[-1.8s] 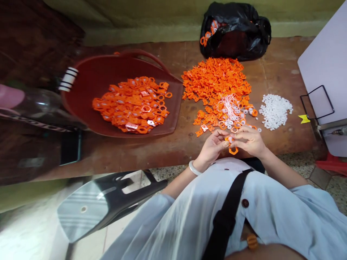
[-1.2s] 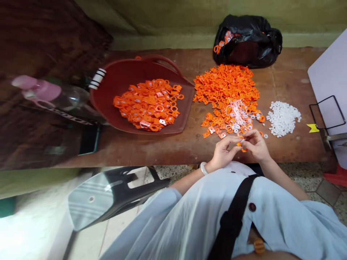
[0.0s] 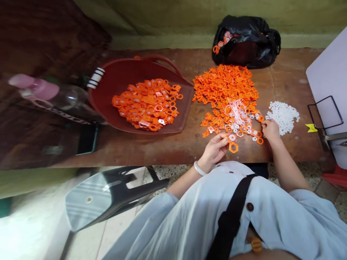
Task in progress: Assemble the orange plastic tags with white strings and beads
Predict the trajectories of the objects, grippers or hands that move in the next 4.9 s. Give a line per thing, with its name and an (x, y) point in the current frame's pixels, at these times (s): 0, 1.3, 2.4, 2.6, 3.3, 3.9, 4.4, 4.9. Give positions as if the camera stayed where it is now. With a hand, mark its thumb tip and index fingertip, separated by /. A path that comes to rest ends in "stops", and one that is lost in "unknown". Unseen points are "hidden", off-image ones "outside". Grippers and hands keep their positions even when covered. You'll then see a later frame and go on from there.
orange plastic tag with hexagonal ring: (233, 144) (232, 143) (212, 142) (214, 140) (219, 141) (227, 147) (227, 145) (228, 144)
small flat orange plastic piece: hidden hidden hidden (217, 110) (228, 133) (230, 136) (233, 135) (232, 132)
left hand: (228, 139)/(227, 138) (230, 136)/(226, 138) (207, 137)/(206, 139) (210, 135)/(209, 135) (214, 132)/(215, 132) (224, 139)/(223, 140) (225, 138)/(225, 138) (226, 135)/(225, 137)
right hand: (263, 124)/(260, 124) (235, 143)/(227, 138) unknown

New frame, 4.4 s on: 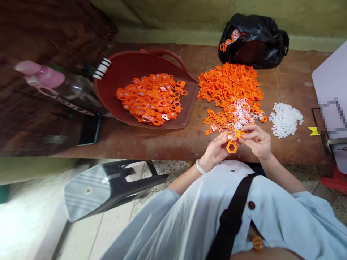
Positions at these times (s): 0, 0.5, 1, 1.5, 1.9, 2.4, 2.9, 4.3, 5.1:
orange plastic tag with hexagonal ring: (232, 144) (233, 143) (235, 139) (236, 143) (237, 144) (236, 144) (236, 142) (235, 138) (237, 134)
left hand: (230, 136)/(229, 136) (231, 134)/(230, 135) (232, 131)/(233, 132) (234, 134)/(233, 134) (234, 136)/(234, 136) (233, 136)/(233, 136) (234, 135)/(234, 135) (237, 136)/(235, 133) (239, 134)/(235, 127)
right hand: (240, 140)/(242, 140) (242, 135)/(243, 135) (240, 131)/(242, 131) (244, 134)/(245, 134) (242, 141)/(241, 139) (240, 140)/(240, 140) (239, 138)/(239, 138) (236, 137)/(238, 136) (239, 127)/(239, 132)

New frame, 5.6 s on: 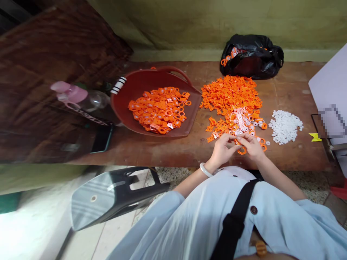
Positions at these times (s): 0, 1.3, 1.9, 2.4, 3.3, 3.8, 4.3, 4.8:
orange plastic tag with hexagonal ring: (241, 148) (243, 137) (258, 135) (253, 135) (247, 138) (241, 148) stops
small flat orange plastic piece: (237, 142) (234, 133) (225, 128) (229, 132) (233, 132) (234, 137) (239, 136) (226, 128)
left hand: (242, 146)/(237, 142) (231, 133)/(225, 131) (230, 132)/(224, 131) (230, 132)/(226, 131) (237, 136)/(235, 130) (235, 135)/(235, 135) (238, 140)/(237, 134) (226, 132)/(225, 126)
right hand: (237, 138)/(236, 139) (248, 133)/(249, 133) (255, 130)/(257, 132) (258, 128)/(260, 130) (247, 133)/(246, 135) (234, 142)/(234, 148) stops

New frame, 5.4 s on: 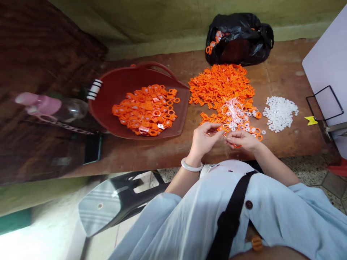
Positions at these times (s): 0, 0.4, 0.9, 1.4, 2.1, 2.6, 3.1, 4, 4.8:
left hand: (224, 130)/(221, 126) (219, 128)/(215, 126) (222, 128)/(219, 127) (224, 130)/(221, 129) (226, 131)/(223, 130) (226, 130)/(224, 130) (228, 138)/(224, 136) (200, 126)/(198, 124) (206, 118)/(204, 112)
right hand: (226, 141)/(229, 145) (238, 142)/(241, 147) (233, 142)/(235, 147) (227, 138)/(223, 133) (226, 135)/(224, 132) (225, 134)/(225, 132) (227, 140)/(226, 136) (237, 143)/(236, 140) (240, 142)/(239, 140)

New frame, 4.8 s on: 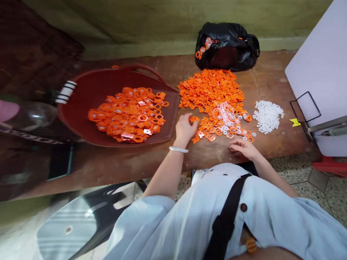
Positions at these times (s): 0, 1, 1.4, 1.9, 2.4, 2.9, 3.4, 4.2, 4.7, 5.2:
orange plastic tag with hexagonal ring: hidden (221, 146) (222, 142) (226, 152) (223, 148) (224, 147) (225, 147) (221, 147) stops
white round bead with string: hidden (245, 125) (231, 137) (239, 117) (220, 136) (219, 136) (221, 137) (218, 135) (218, 135) (221, 137)
left hand: (197, 121)/(195, 115) (226, 143)/(226, 137) (230, 139)/(227, 143) (229, 155)/(227, 151) (221, 139)/(220, 134) (221, 138)/(219, 135) (223, 140)/(221, 136) (218, 135)/(215, 134) (219, 138)/(217, 137) (222, 140)/(219, 138)
right hand: (232, 145)/(230, 143) (243, 127)/(242, 122) (229, 138)/(230, 135) (240, 116)/(239, 114) (220, 133)/(221, 136) (221, 133)/(220, 135) (221, 134)/(220, 135) (222, 143)/(221, 146) (222, 140)/(221, 144) (222, 139)/(221, 143)

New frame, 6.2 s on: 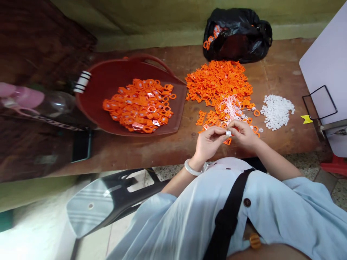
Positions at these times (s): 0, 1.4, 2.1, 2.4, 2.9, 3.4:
left hand: (229, 136)/(226, 134) (226, 142)/(226, 137) (228, 145)/(225, 141) (222, 141)/(223, 138) (226, 136)/(224, 130) (224, 134)/(223, 128)
right hand: (228, 128)/(228, 133) (227, 141)/(223, 140) (236, 138)/(236, 138) (229, 138)/(228, 137) (230, 133)/(231, 128) (229, 134)/(230, 131)

